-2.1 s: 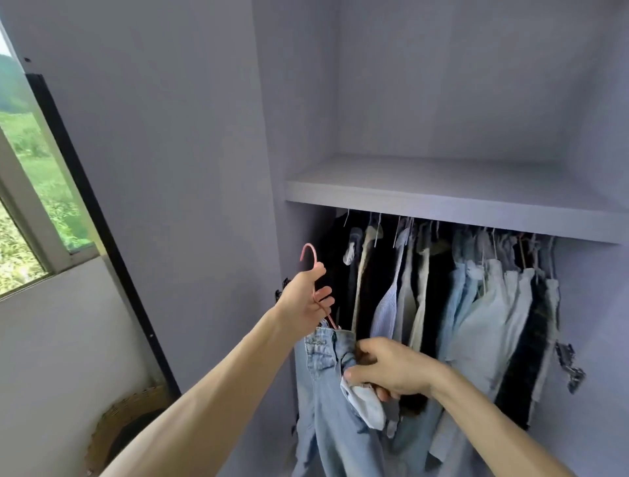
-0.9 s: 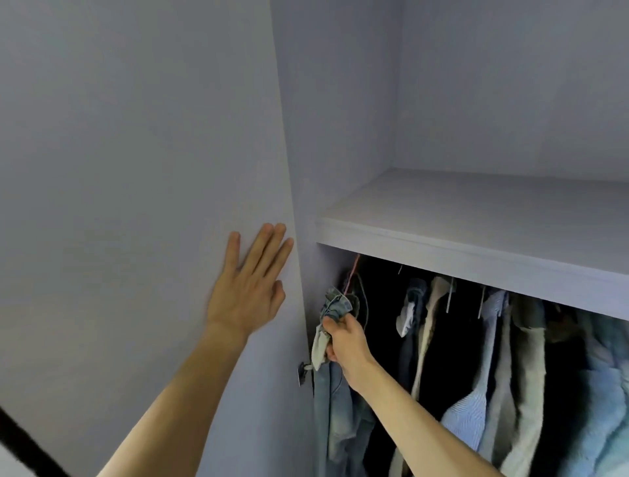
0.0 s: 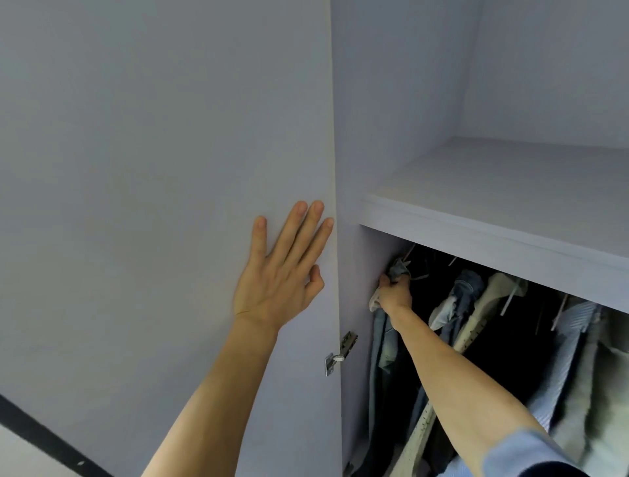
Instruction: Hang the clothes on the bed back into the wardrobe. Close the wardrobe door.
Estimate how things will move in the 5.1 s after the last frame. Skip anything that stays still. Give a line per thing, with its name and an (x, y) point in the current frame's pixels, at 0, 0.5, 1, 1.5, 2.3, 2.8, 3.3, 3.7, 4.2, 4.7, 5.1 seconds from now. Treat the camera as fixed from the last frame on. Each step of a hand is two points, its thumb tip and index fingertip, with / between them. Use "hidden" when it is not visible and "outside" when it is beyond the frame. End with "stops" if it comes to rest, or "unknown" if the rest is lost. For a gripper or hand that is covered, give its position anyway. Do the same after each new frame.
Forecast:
light blue jeans on a pink hanger: (385, 344) (395, 335) (382, 361) (391, 344) stops
left hand: (317, 263)/(330, 217) (316, 263)/(329, 217) (314, 261)/(327, 216) (307, 273)/(318, 221) outside unknown
right hand: (384, 276)/(391, 278) (375, 299)/(387, 292) (369, 299)/(373, 295) (399, 338)/(402, 311) unknown

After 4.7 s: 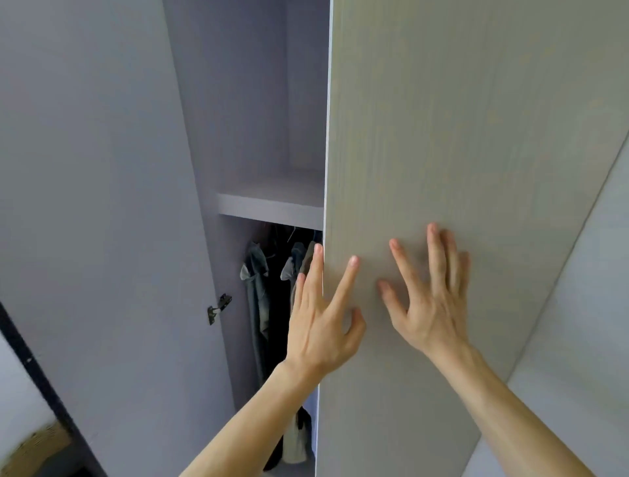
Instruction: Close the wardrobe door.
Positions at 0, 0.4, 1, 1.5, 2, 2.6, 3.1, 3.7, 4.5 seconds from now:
wardrobe door with a long black handle: (108, 236) (108, 236) (108, 236) (108, 236) (108, 236) (126, 163) (136, 206) (218, 212) (250, 163)
plain pale wood-grain wardrobe door: (452, 216) (446, 201) (449, 223) (329, 324) stops
left hand: (352, 311)/(349, 258) (356, 283)/(345, 238) (356, 255)/(350, 223) (293, 309)/(297, 277) outside outside outside (215, 243)/(165, 147) (325, 205)/(313, 146)
right hand: (385, 278)/(399, 238) (392, 259)/(397, 228) (396, 247)/(397, 220) (373, 283)/(367, 257) (166, 320)/(160, 286) outside/(13, 226) outside/(34, 255) (224, 315)/(234, 280) (321, 270)/(332, 251)

